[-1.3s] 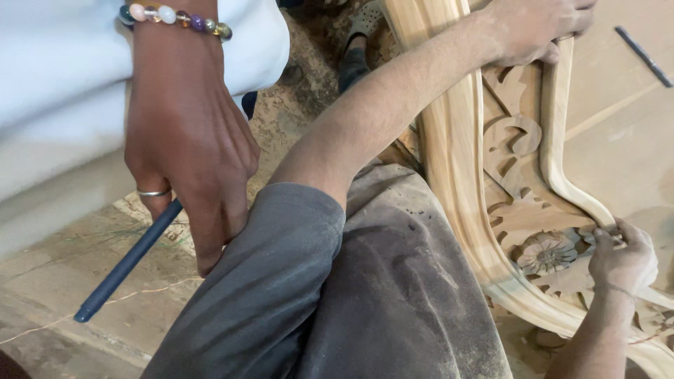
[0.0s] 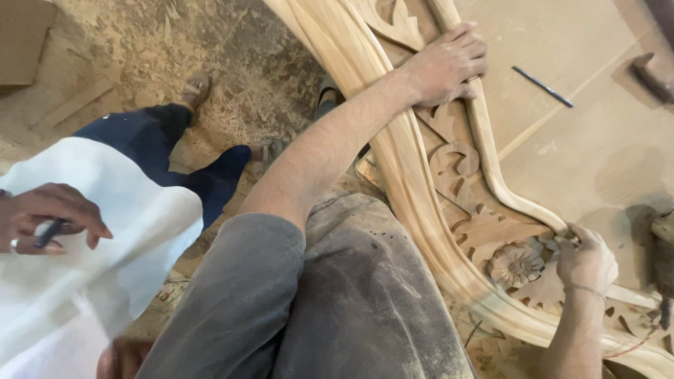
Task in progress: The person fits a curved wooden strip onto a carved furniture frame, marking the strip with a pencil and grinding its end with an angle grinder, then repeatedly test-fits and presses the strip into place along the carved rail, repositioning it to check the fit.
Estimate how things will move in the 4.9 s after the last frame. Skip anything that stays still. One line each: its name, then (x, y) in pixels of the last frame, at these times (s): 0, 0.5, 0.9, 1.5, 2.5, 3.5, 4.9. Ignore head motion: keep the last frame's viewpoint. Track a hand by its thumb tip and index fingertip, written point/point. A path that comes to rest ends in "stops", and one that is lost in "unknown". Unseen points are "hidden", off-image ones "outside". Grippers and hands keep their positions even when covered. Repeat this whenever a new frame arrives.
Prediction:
long curved wooden strip: (443, 11) outside outside outside outside outside outside
left hand: (476, 101)/(482, 72) (469, 89)/(479, 64) (469, 84)/(476, 51) outside outside outside outside
right hand: (561, 237)/(568, 227) (557, 211)/(563, 198) (551, 194)/(569, 180) (458, 61)/(475, 45) (457, 68)/(475, 51) (467, 79)/(494, 64) (406, 3)/outside

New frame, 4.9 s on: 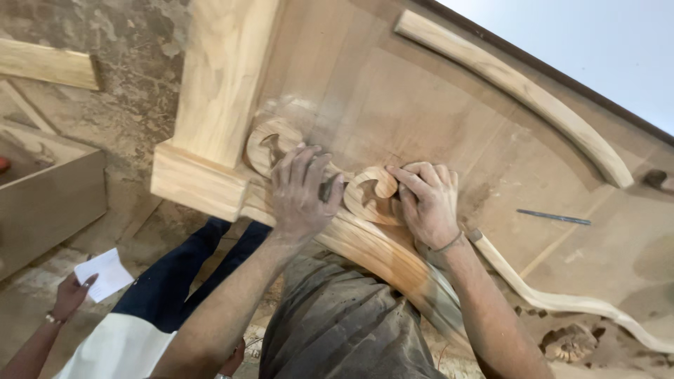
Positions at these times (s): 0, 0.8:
left hand: (339, 177)/(327, 158) (328, 161)/(320, 155)
right hand: (404, 186)/(392, 170) (548, 291)/(565, 281)

